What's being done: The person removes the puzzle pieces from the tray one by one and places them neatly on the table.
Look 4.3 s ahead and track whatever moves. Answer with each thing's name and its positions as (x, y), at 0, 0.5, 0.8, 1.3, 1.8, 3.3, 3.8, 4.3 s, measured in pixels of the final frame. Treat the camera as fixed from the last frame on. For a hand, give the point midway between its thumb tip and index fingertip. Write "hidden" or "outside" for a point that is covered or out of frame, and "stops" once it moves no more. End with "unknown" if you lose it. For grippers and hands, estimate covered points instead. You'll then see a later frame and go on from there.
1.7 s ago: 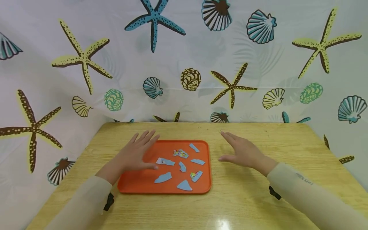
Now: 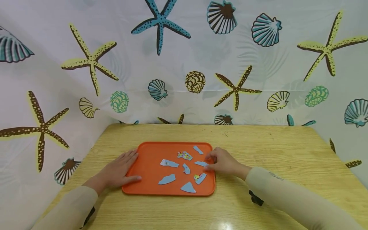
small light blue puzzle piece: (201, 164) (201, 164) (202, 164) (201, 165) (202, 160) (226, 137) (229, 134) (229, 134)
right hand: (193, 159) (194, 160) (195, 160) (196, 160) (196, 157) (216, 137) (219, 133) (220, 133)

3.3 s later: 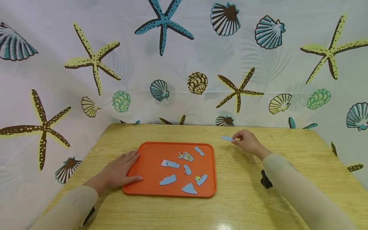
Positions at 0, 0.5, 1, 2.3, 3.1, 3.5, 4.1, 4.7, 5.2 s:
right hand: (218, 138) (221, 134) (221, 134) (219, 135) (220, 134) (216, 134) (204, 141) (196, 158) (195, 165)

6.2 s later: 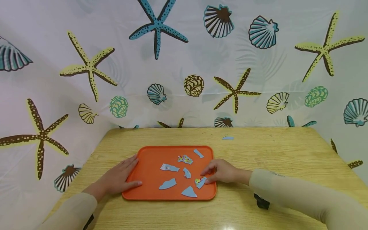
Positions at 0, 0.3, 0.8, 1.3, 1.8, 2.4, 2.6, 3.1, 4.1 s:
blue puzzle piece with yellow bump: (201, 182) (201, 182) (201, 182) (202, 177) (205, 170) (217, 155) (221, 152) (226, 147) (230, 144)
right hand: (191, 172) (191, 172) (192, 173) (193, 169) (196, 164) (206, 151) (209, 148) (215, 144) (218, 140)

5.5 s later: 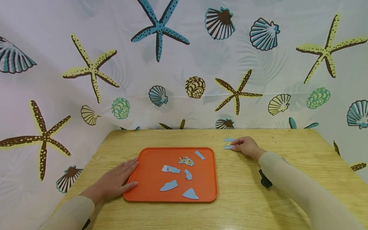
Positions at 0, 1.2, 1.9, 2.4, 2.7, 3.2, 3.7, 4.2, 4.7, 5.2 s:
right hand: (217, 143) (216, 143) (212, 143) (205, 147) (200, 149) (193, 150) (192, 151) stops

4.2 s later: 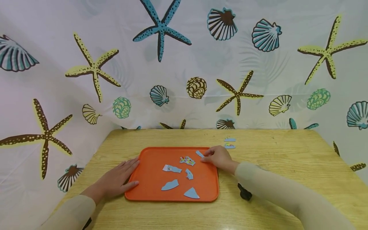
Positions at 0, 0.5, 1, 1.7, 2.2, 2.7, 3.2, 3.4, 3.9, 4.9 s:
narrow light blue puzzle strip: (201, 155) (200, 154) (199, 156) (198, 156) (200, 155) (204, 151) (213, 152) (218, 152) (226, 153) (228, 152)
right hand: (191, 153) (191, 153) (191, 153) (191, 153) (193, 152) (196, 148) (205, 149) (209, 148) (216, 148) (218, 147)

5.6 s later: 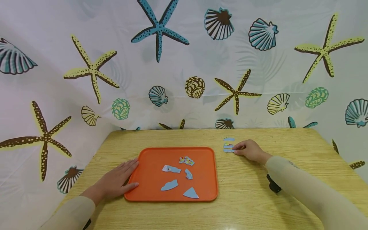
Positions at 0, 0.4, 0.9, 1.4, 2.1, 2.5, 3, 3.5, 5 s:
right hand: (219, 147) (219, 146) (219, 146) (218, 144) (204, 148) (196, 149) (185, 151) (181, 155) (180, 157)

